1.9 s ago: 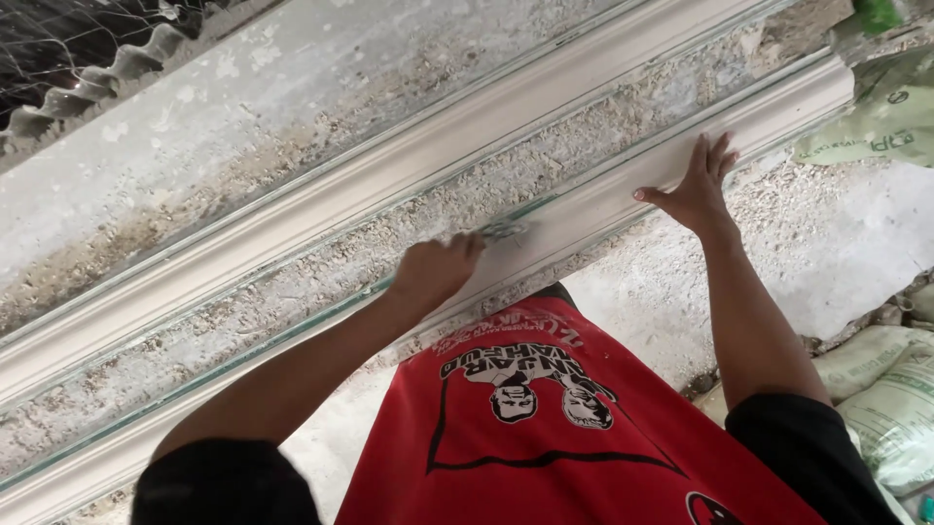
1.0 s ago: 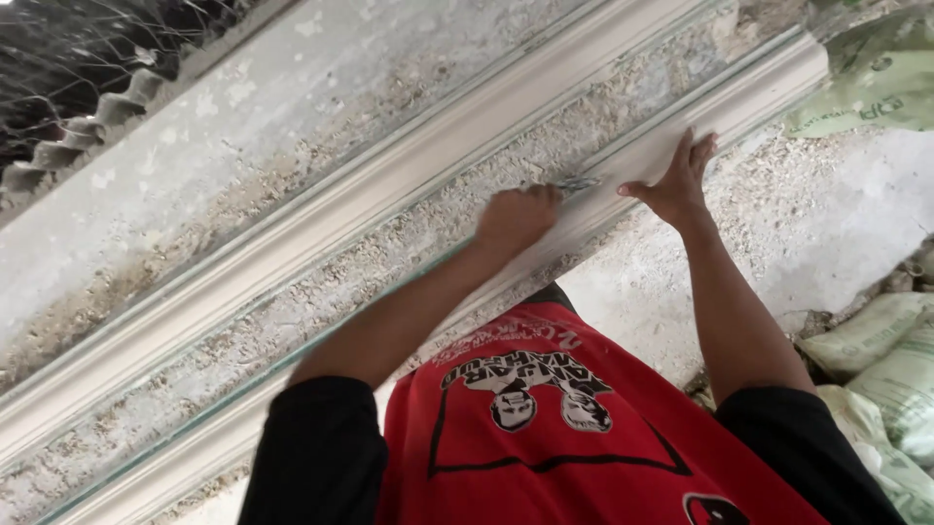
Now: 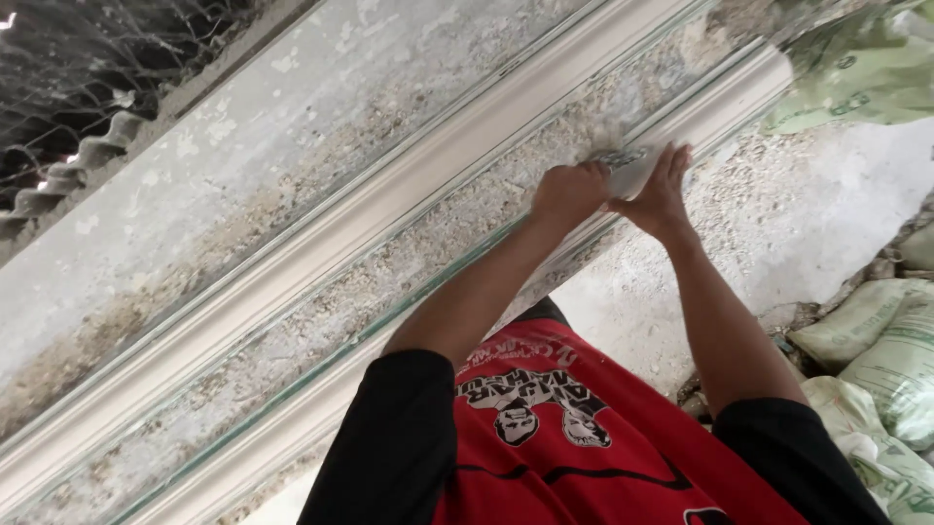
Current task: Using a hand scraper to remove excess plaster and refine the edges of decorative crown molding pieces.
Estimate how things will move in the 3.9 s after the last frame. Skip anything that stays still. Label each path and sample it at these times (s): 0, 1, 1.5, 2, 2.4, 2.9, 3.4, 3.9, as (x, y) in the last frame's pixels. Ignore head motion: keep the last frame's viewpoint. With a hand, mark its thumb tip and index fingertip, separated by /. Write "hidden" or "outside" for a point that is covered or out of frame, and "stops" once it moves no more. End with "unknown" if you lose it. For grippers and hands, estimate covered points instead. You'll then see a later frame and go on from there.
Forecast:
metal hand scraper with purple handle: (613, 160) (522, 219) (554, 179) (566, 187) (624, 160) (622, 164) (560, 194) (576, 181)
left hand: (588, 183)/(588, 163) (509, 237)/(516, 220) (539, 206)/(544, 186) (552, 217)/(551, 196) (596, 196)/(618, 167) (619, 192)/(610, 173) (556, 218)/(549, 199) (567, 209)/(559, 188)
right hand: (599, 209)/(674, 143) (603, 210)/(678, 142) (593, 204)/(668, 134) (695, 140)/(715, 107) (711, 117)/(753, 61) (708, 128)/(749, 75) (711, 122)/(749, 70) (714, 117)/(749, 67)

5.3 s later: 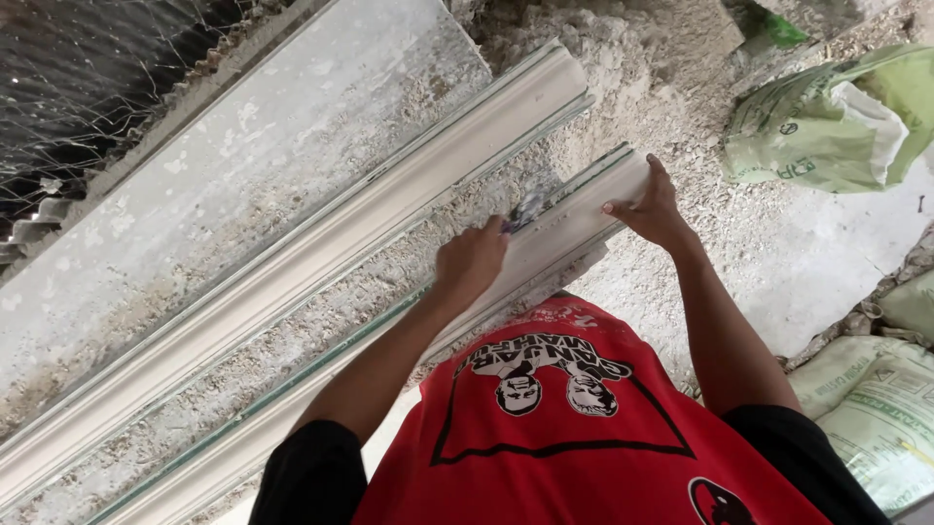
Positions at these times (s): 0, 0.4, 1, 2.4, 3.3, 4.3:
metal hand scraper with purple handle: (521, 213) (460, 253) (508, 231) (498, 233) (619, 154) (558, 207)
left hand: (506, 237)/(496, 229) (447, 275)/(439, 263) (492, 255)/(497, 218) (480, 257)/(488, 234) (597, 181)/(612, 154) (533, 233)/(544, 207)
right hand: (603, 210)/(654, 158) (610, 211)/(658, 159) (609, 217)/(656, 159) (610, 214)/(666, 155) (613, 220)/(676, 151) (611, 227)/(673, 158)

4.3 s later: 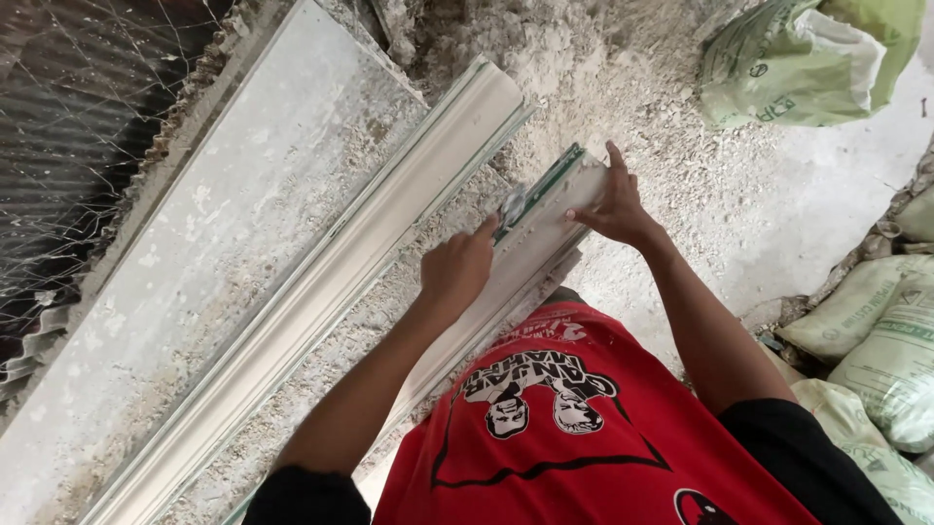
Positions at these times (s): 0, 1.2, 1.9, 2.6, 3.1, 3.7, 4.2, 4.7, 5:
metal hand scraper with purple handle: (505, 214) (548, 169) (499, 174) (509, 229) (573, 157) (355, 402) outside outside outside
left hand: (486, 244)/(492, 217) (538, 201)/(540, 178) (480, 216)/(492, 194) (488, 266)/(498, 239) (556, 192)/(556, 164) (372, 421)/(352, 411) outside outside outside
right hand: (567, 222)/(611, 143) (567, 217)/(611, 140) (569, 214)/(611, 138) (568, 212)/(611, 135) (567, 220)/(613, 136) (529, 213)/(541, 155) (543, 284)/(530, 266) (449, 456)/(442, 452) (416, 501)/(415, 491)

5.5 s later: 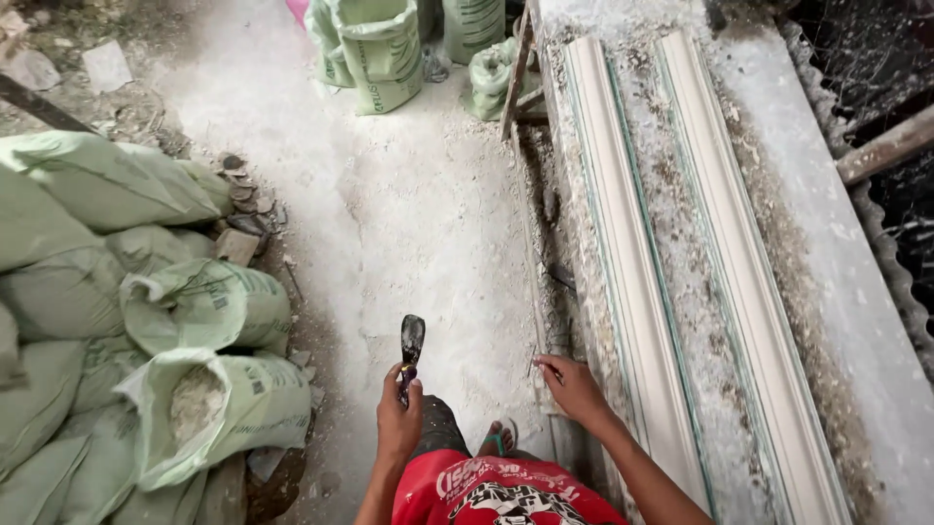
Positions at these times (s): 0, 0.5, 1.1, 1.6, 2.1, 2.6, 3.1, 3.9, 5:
metal hand scraper with purple handle: (409, 357) (410, 188) (429, 59) outside outside outside outside outside outside
left hand: (416, 379)/(405, 361) (404, 208)/(401, 193) (429, 58)/(432, 76) outside outside outside outside outside outside
right hand: (542, 364)/(536, 355) (492, 254)/(493, 262) (458, 92)/(469, 87) outside outside outside outside outside outside

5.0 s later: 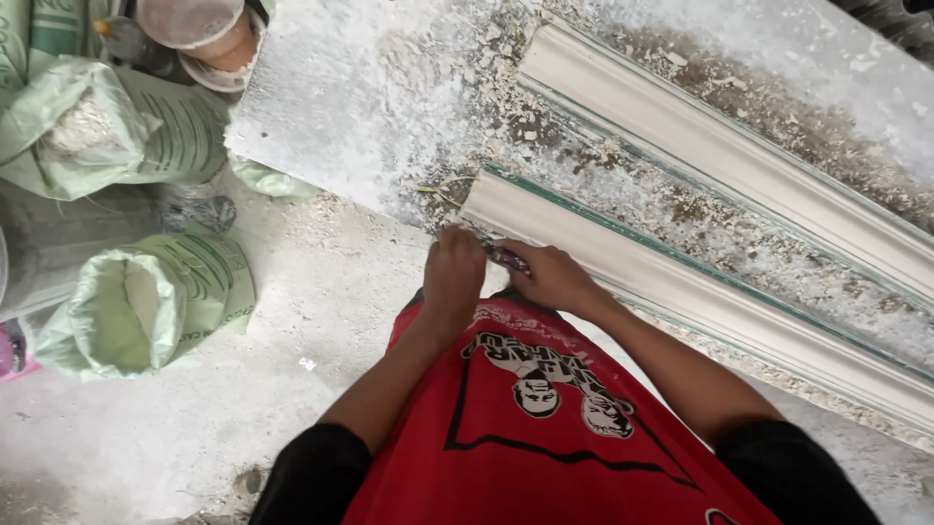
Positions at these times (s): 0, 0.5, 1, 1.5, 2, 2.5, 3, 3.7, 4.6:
metal hand scraper with purple handle: (498, 254) (523, 270) (456, 231) (466, 210) (470, 195) (475, 197) (487, 205) (491, 211) (594, 250)
left hand: (474, 250)/(467, 235) (481, 265)/(482, 245) (468, 254)/(468, 248) (444, 232)/(445, 203) (453, 199)/(448, 189) (442, 198)/(462, 199) (434, 203)/(474, 197) (446, 210)/(483, 200) (561, 244)/(581, 238)
right hand: (514, 277)/(502, 244) (535, 291)/(527, 259) (475, 284)/(478, 228) (567, 296)/(562, 296) (599, 298)/(632, 286) (584, 266)/(639, 284) (581, 267)/(637, 285) (575, 258)/(636, 280) (567, 262)/(629, 279)

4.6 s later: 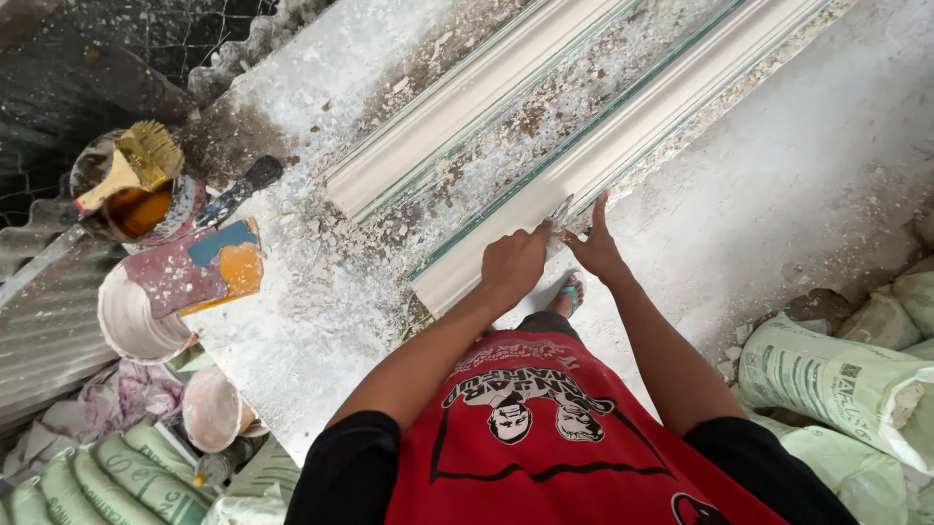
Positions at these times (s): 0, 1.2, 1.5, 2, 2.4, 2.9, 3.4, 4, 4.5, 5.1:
metal hand scraper with purple handle: (556, 217) (498, 276) (566, 221) (589, 205) (500, 254) (586, 183) (628, 169) (609, 200) (672, 162) (696, 152)
left hand: (534, 243)/(541, 220) (479, 307)/(483, 279) (547, 245)/(549, 241) (577, 236)/(573, 232) (491, 304)/(486, 257) (568, 209)/(575, 191) (605, 186)/(614, 172) (598, 216)/(595, 202) (642, 189)/(658, 157) (667, 179)/(674, 162)
right hand: (560, 233)/(609, 189) (561, 231)/(604, 189) (562, 234)/(601, 192) (552, 245)/(559, 211) (547, 236)/(598, 196) (554, 250)/(601, 206) (668, 227)/(667, 241) (681, 172)/(706, 135) (675, 166)/(708, 132) (677, 176)/(712, 135)

